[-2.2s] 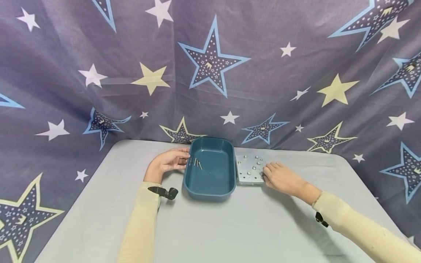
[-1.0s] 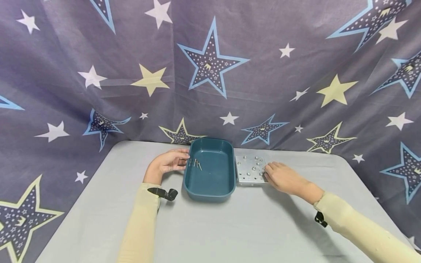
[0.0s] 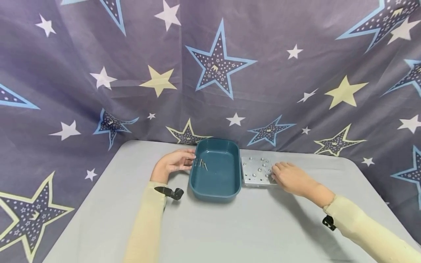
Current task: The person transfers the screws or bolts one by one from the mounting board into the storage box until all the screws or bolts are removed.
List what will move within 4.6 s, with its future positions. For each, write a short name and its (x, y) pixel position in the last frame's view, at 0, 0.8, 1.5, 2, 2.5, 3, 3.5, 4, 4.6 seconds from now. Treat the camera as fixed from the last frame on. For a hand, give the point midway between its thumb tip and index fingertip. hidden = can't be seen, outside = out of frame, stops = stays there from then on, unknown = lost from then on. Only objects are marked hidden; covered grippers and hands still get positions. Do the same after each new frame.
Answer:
small silver screw: hidden hidden hidden hidden hidden hidden hidden (243, 144) (231, 146)
right hand: (268, 175) (269, 175) (269, 174) (265, 171) (265, 166) (261, 151) (253, 142) (241, 138) (226, 142)

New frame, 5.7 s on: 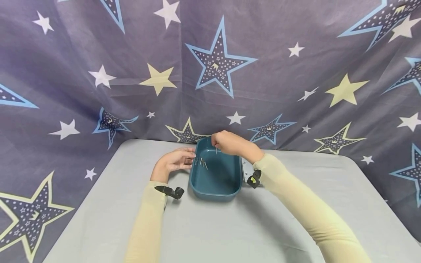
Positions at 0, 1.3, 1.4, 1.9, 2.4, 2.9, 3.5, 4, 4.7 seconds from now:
small silver screw: (216, 150) (214, 155) (214, 156) (212, 161) (211, 165) (211, 167) stops
right hand: (212, 146) (209, 150) (208, 150) (206, 152) (205, 157) (206, 161) (204, 161) stops

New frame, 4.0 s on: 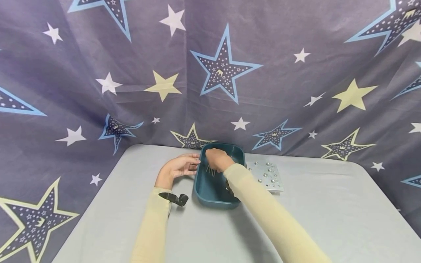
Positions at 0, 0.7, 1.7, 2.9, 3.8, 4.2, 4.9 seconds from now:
right hand: (207, 165) (206, 164) (217, 157) (258, 172) stops

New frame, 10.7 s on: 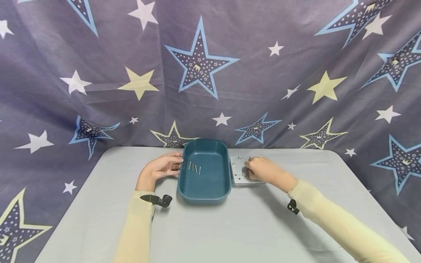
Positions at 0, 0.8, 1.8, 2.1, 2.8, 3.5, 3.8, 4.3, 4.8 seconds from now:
small silver screw: (248, 168) (248, 168) hidden hidden (249, 168) (248, 167) (249, 165) (249, 162) (248, 159)
right hand: (245, 170) (246, 170) (244, 169) (244, 169) (246, 169) (246, 168) (247, 167) (246, 162) (244, 159)

